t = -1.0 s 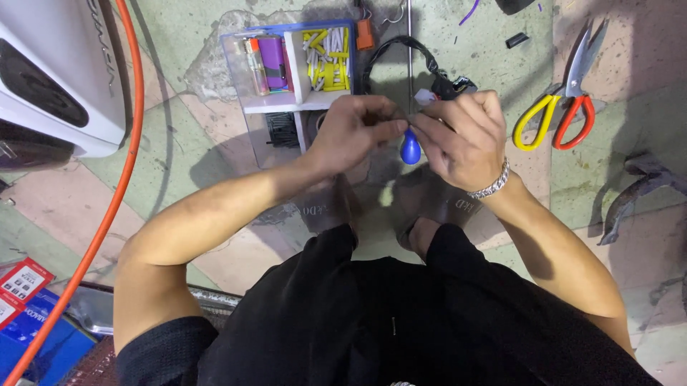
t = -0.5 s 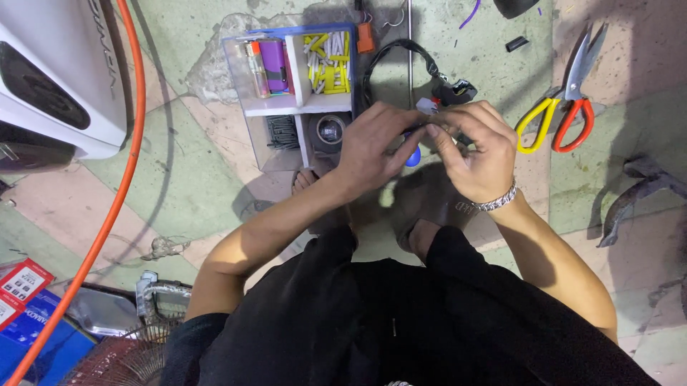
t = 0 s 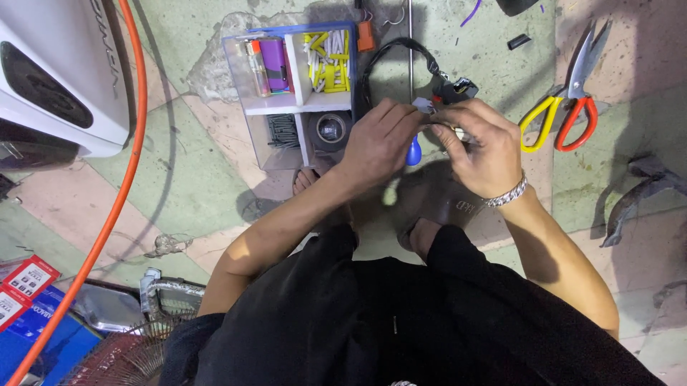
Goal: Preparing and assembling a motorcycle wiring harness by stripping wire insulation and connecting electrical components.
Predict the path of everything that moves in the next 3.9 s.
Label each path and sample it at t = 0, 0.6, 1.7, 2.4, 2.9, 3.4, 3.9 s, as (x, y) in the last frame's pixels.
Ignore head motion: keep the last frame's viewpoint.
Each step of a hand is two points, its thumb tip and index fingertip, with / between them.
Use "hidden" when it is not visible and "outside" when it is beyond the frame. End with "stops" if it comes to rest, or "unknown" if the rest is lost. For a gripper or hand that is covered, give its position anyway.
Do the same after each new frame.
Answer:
short wire harness with white connectors: (432, 121) (435, 124) (434, 121) (434, 125) (436, 130) (435, 128) (445, 142)
left hand: (424, 126)/(425, 115) (426, 132)/(424, 124) (431, 131)/(424, 123) (427, 136)/(429, 130) (425, 137)/(428, 130) (426, 138)/(433, 134) (430, 153)/(436, 127)
right hand: (434, 122)/(434, 120) (434, 129)/(435, 126) (432, 131)/(437, 134) (435, 132)/(438, 135) (443, 133)/(448, 134) (441, 136)/(443, 135) (452, 146)/(456, 139)

